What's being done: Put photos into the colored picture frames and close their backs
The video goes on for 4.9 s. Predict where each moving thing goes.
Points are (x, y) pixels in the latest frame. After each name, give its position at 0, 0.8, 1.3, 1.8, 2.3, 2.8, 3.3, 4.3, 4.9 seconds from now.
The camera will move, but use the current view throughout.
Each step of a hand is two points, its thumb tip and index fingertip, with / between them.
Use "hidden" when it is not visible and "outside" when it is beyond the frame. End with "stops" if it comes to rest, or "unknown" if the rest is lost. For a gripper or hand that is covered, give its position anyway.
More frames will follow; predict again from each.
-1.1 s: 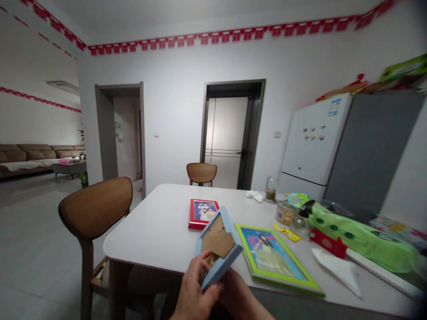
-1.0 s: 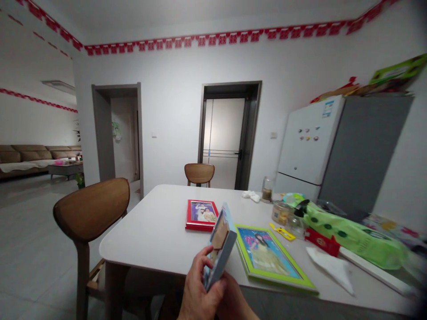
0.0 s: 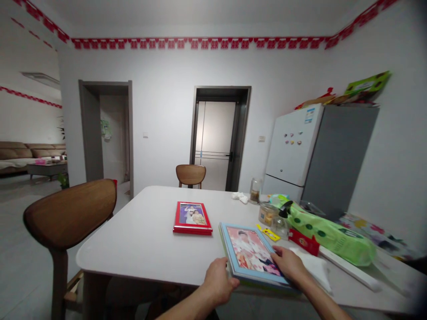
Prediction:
light blue picture frame: (252, 252) (253, 254) (253, 254) (253, 254) (253, 254) (251, 252) (248, 254) (249, 244) (249, 244)
green picture frame: (260, 284) (260, 284) (260, 284) (260, 284) (260, 284) (227, 255) (229, 262) (259, 275) (259, 275)
red picture frame: (193, 216) (191, 226) (186, 233) (188, 264) (191, 274) (190, 270) (189, 269) (190, 265) (189, 269)
purple wedding photo with cream back: (193, 215) (191, 224) (188, 231) hidden hidden hidden hidden hidden hidden
right hand: (270, 250)/(266, 245) (187, 238)/(184, 236) (179, 254)/(179, 242) (210, 257)/(200, 252) (212, 272)/(211, 262) (262, 258)/(266, 249) (265, 262)/(268, 251) (219, 262)/(216, 253) (203, 257)/(200, 255)

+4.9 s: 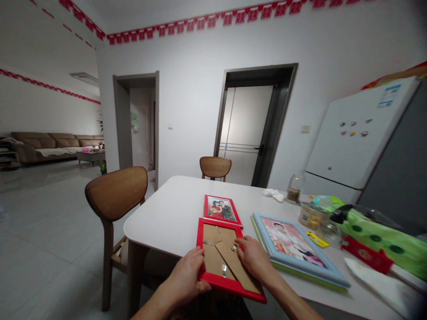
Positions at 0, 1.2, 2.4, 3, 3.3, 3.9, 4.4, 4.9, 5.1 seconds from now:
red picture frame: (225, 255) (225, 255) (230, 278) (227, 259) (228, 256) (238, 255) (233, 253) (234, 257) (234, 257)
brown frame backing board: (223, 252) (220, 255) (218, 245) (179, 240) (180, 240) (175, 237) stops
purple wedding photo with cream back: hidden hidden hidden (226, 255) (226, 255) (233, 246) (208, 229) (203, 247) (204, 248)
left hand: (210, 288)/(211, 270) (214, 299)/(210, 276) (204, 247)/(200, 231) (166, 241)/(166, 229) (183, 249)/(183, 232) (225, 258)/(217, 233) (209, 241)/(210, 219) (185, 256)/(185, 245) (183, 263)/(184, 250)
right hand: (238, 247)/(233, 244) (217, 234)/(215, 231) (224, 247)/(220, 235) (251, 264)/(248, 251) (253, 262)/(253, 244) (253, 246)/(242, 235) (252, 249)/(250, 241) (256, 257)/(257, 249) (256, 258)/(256, 252)

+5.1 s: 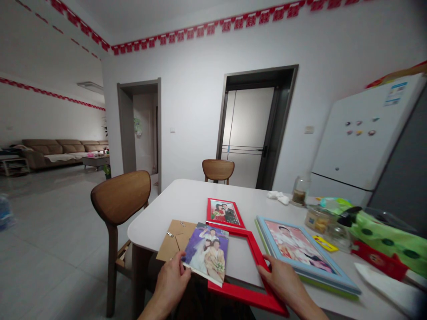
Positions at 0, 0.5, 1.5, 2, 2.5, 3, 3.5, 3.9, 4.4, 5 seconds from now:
brown frame backing board: (176, 240) (176, 240) (176, 240) (176, 240) (176, 240) (176, 240) (176, 240) (181, 242) (204, 245) (234, 257)
purple wedding photo with cream back: (207, 252) (207, 251) (217, 232) (244, 254) (242, 256) (235, 257) (231, 258) (233, 252) (233, 252) hidden
left hand: (187, 267)/(187, 254) (205, 273)/(214, 257) (204, 234)/(204, 228) (216, 250)/(213, 236) (200, 257)/(201, 249) (232, 300)/(224, 272) (230, 302)/(224, 270) (169, 268)/(174, 246) (200, 263)/(201, 256) (237, 307)/(229, 278)
right hand: (260, 262)/(261, 257) (260, 265)/(260, 259) (230, 244)/(227, 243) unknown

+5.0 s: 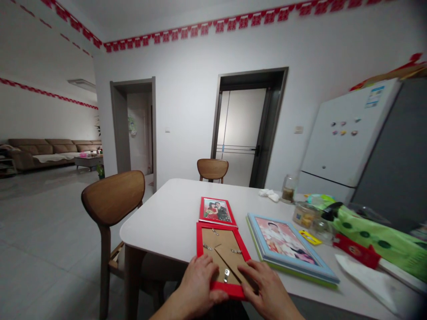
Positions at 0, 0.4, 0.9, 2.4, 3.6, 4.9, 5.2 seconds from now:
red picture frame: (223, 255) (221, 255) (222, 258) (220, 253) (220, 260) (262, 227) (287, 231)
brown frame backing board: (222, 253) (220, 253) (221, 256) (217, 251) (215, 259) hidden hidden
purple wedding photo with cream back: hidden hidden hidden hidden hidden (263, 225) (286, 230)
left hand: (225, 301)/(219, 274) (214, 301)/(211, 265) (216, 299)/(212, 268) (214, 296)/(211, 269) (216, 308)/(212, 278) (254, 232)/(234, 210) (271, 247)/(266, 232)
right hand: (244, 282)/(237, 269) (239, 265)/(233, 258) (237, 248)/(234, 253) (224, 291)/(217, 289) (215, 234)/(216, 238) (278, 228)/(269, 229) (306, 228)/(302, 227)

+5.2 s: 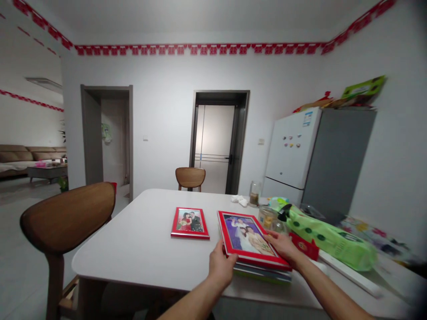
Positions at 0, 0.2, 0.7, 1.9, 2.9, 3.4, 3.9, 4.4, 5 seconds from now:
red picture frame: (190, 222) (190, 222) (190, 222) (181, 255) (182, 264) (183, 266) (183, 266) (184, 270) (186, 270)
brown frame backing board: hidden hidden hidden hidden (168, 264) (170, 265) (167, 260) (163, 271) (170, 272)
photo of couple in red dress and dark suit: (190, 221) (190, 221) (190, 221) (181, 253) hidden hidden hidden hidden hidden
left hand: (236, 256)/(232, 240) (237, 258)/(235, 247) (201, 245)/(194, 228) (199, 316)/(194, 274) (162, 303)/(158, 272) (169, 313)/(170, 284) (167, 314)/(171, 283) (168, 318)/(170, 281) (169, 319)/(170, 276)
right hand: (265, 232)/(262, 231) (265, 239)/(264, 237) (217, 239)/(213, 233) (201, 266)/(201, 255) (189, 282)/(181, 271) (186, 289)/(178, 282) (172, 264)/(170, 261) (176, 250)/(177, 249) (192, 257)/(186, 249)

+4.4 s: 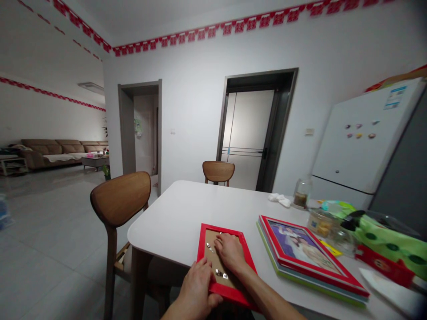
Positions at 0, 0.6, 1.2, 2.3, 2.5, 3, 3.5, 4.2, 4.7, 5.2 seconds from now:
red picture frame: (227, 260) (229, 261) (228, 260) (229, 262) (229, 262) (228, 258) (237, 262) (233, 261) (233, 264) (233, 264)
brown frame backing board: (219, 258) (226, 260) (227, 260) (197, 241) (206, 242) (182, 241) (173, 242) stops
photo of couple in red dress and dark suit: hidden hidden hidden (230, 255) (230, 255) (230, 255) (235, 258) (201, 243) (200, 254) (202, 255)
left hand: (217, 300)/(215, 267) (219, 301)/(214, 263) (219, 297)/(215, 263) (184, 243)/(181, 233) (188, 242)/(184, 231) (166, 240)/(165, 232) (218, 272)/(217, 251) (192, 250)/(186, 228) (185, 264)/(181, 247) (193, 282)/(197, 254)
right hand: (217, 239)/(216, 238) (234, 248)/(227, 240) (237, 255)/(234, 253) (238, 256)/(237, 250) (236, 255)/(233, 248) (252, 265)/(248, 250) (256, 256)/(246, 251) (254, 259)/(251, 250) (257, 265)/(255, 258) (254, 265)/(253, 258)

